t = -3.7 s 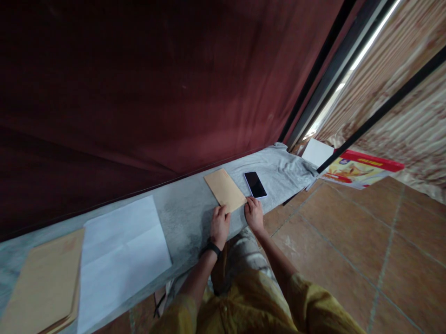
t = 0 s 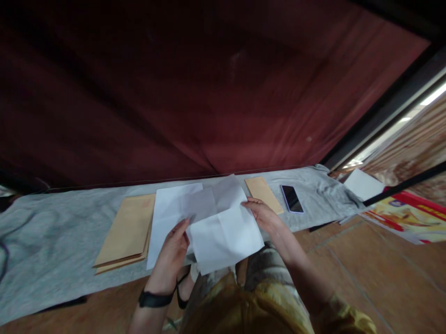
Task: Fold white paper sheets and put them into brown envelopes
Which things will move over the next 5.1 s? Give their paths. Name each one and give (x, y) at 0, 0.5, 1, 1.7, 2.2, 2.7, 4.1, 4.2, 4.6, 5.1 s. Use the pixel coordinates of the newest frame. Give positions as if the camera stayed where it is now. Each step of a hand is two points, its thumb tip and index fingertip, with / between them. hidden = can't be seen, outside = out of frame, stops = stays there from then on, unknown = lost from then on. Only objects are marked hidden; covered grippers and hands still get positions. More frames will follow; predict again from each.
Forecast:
white paper sheet: (221, 221) (225, 176) (232, 214) (233, 226) (231, 221) (229, 212) stops
left hand: (188, 219)/(193, 219) (212, 191)/(208, 183) (207, 227)/(218, 221) (210, 242)/(223, 234) (211, 234)/(212, 218) (212, 226)/(209, 218) (211, 221)/(202, 207) stops
right hand: (242, 206)/(239, 203) (258, 185)/(256, 182) (256, 218)/(252, 213) (256, 233)/(250, 225) (257, 224)/(251, 219) (254, 218)/(252, 219) (250, 215)/(253, 207) stops

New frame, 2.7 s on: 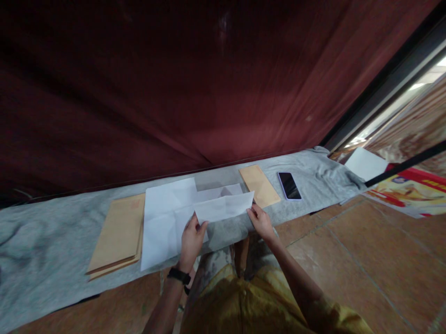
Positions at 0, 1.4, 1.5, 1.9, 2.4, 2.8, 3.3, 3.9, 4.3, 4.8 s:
left hand: (206, 222)/(203, 214) (205, 217)/(194, 203) (205, 217)/(194, 203) (205, 218)/(195, 203) (207, 218)/(196, 203) (208, 219)/(197, 203) (208, 219)/(198, 204) (207, 219)/(205, 208) (226, 220)/(226, 209) (236, 225)/(236, 211)
right hand: (249, 211)/(248, 211) (246, 207)/(248, 199) (246, 207)/(248, 198) (245, 207)/(248, 199) (248, 206)/(249, 197) (248, 207)/(250, 198) (248, 207)/(250, 199) (248, 207)/(250, 199) (248, 207)/(248, 200) (249, 209)/(245, 203)

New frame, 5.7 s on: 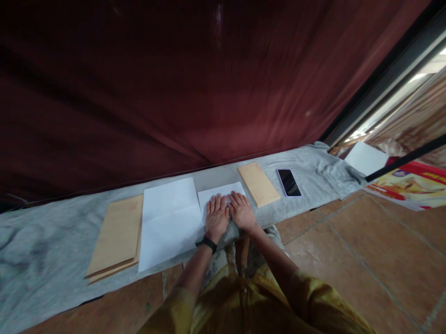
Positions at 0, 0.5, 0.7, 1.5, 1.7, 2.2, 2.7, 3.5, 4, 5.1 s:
left hand: (227, 209)/(225, 198) (217, 207)/(209, 198) (218, 215)/(215, 203) (210, 217)/(208, 207) (215, 215)/(210, 202) (216, 214)/(207, 203) (209, 214)/(201, 201) (229, 212)/(232, 204) (227, 201)/(228, 195) (225, 215)/(229, 206)
right hand: (230, 207)/(228, 197) (235, 207)/(235, 196) (236, 207)/(236, 196) (223, 221)/(222, 208) (228, 210)/(224, 202) (242, 203)/(237, 204) (240, 217)/(233, 216) (231, 223)/(225, 213) stops

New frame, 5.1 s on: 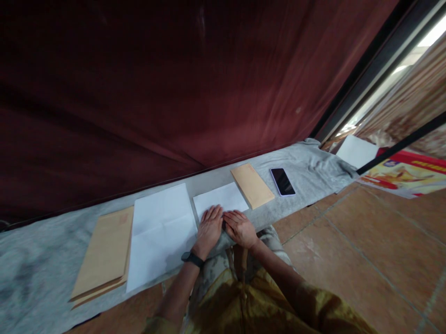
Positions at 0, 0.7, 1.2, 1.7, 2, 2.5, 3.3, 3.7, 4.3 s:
left hand: (220, 220)/(223, 210) (219, 218)/(220, 206) (223, 206)/(221, 195) (221, 217)/(218, 205) (223, 224)/(219, 211) (225, 223)/(220, 210) (225, 221)/(222, 210) (224, 222)/(220, 210) (223, 225)/(220, 209)
right hand: (226, 226)/(220, 218) (226, 226)/(220, 218) (226, 226)/(220, 218) (228, 220)/(222, 215) (217, 209)/(213, 201) (223, 199)/(223, 189) (244, 220)/(242, 208) (242, 211)/(242, 202) (232, 207)/(234, 209)

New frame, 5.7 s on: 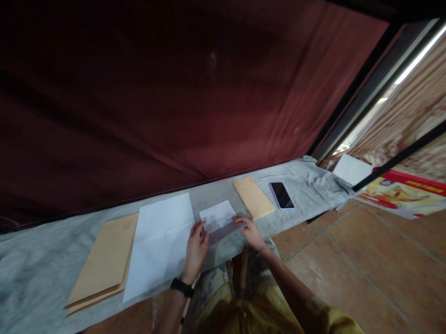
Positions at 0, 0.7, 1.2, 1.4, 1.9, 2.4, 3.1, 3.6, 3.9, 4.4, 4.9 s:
white paper sheet: (221, 223) (221, 217) (220, 216) (221, 218) (221, 220) (221, 221) (219, 213) (219, 210) stops
left hand: (207, 231)/(208, 223) (201, 221)/(200, 219) (207, 219)/(204, 215) (203, 220)/(202, 215) (228, 218)/(230, 211) (220, 219)/(221, 208) (204, 231)/(208, 219) (205, 222)/(206, 215) (205, 221)/(199, 209) stops
right hand: (238, 227)/(234, 225) (237, 219)/(235, 218) (237, 223)/(232, 219) (238, 226)/(231, 221) (236, 226)/(230, 222) (237, 227)/(230, 222) (237, 221)/(234, 220) (235, 216)/(234, 213) (234, 214)/(234, 209) stops

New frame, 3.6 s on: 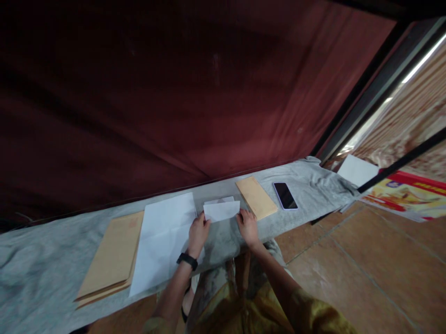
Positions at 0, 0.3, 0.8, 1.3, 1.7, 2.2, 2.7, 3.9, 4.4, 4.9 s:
left hand: (208, 221)/(209, 215) (208, 221)/(202, 209) (209, 220)/(202, 208) (209, 220)/(203, 209) (214, 222)/(215, 212) (232, 231)/(229, 217) (228, 233)/(214, 220) (228, 222)/(229, 212) (225, 213)/(221, 203) (229, 229)/(230, 216)

